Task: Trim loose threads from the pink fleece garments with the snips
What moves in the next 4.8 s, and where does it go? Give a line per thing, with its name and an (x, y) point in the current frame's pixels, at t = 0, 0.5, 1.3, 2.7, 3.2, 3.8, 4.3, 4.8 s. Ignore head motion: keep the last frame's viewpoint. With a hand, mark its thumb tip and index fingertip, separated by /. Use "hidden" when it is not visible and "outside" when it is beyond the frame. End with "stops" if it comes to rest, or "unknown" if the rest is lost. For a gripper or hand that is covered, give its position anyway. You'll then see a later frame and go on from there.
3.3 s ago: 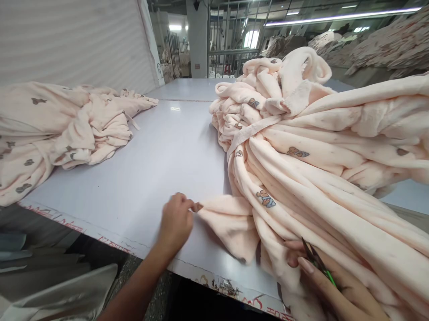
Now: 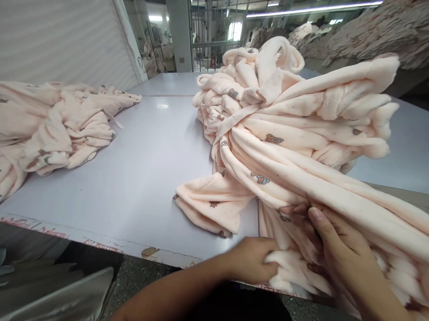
green-handled thread snips: hidden (311, 243) (295, 244) hidden (343, 240) (279, 251) (266, 246) (293, 230)
left hand: (277, 271)/(281, 261) (240, 248)/(239, 239) (255, 235)/(263, 224) (260, 231)/(255, 242) (253, 250)/(252, 227) (240, 228)/(242, 219) (240, 232)/(244, 221) (250, 219)/(249, 235)
right hand: (316, 210)/(297, 207) (282, 247)/(281, 232) (268, 249)/(269, 231) unknown

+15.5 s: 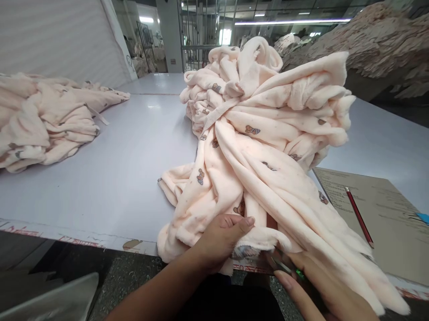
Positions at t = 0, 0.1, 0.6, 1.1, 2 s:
green-handled thread snips: hidden hidden hidden (372, 261) (361, 244)
tied bundle of pink fleece garments: (258, 152) (258, 152) (258, 152) (255, 154) (249, 156)
left hand: (258, 216)/(257, 241) (260, 219)/(259, 244) (264, 229)/(257, 242) (182, 214)/(187, 221) (294, 258)/(282, 247)

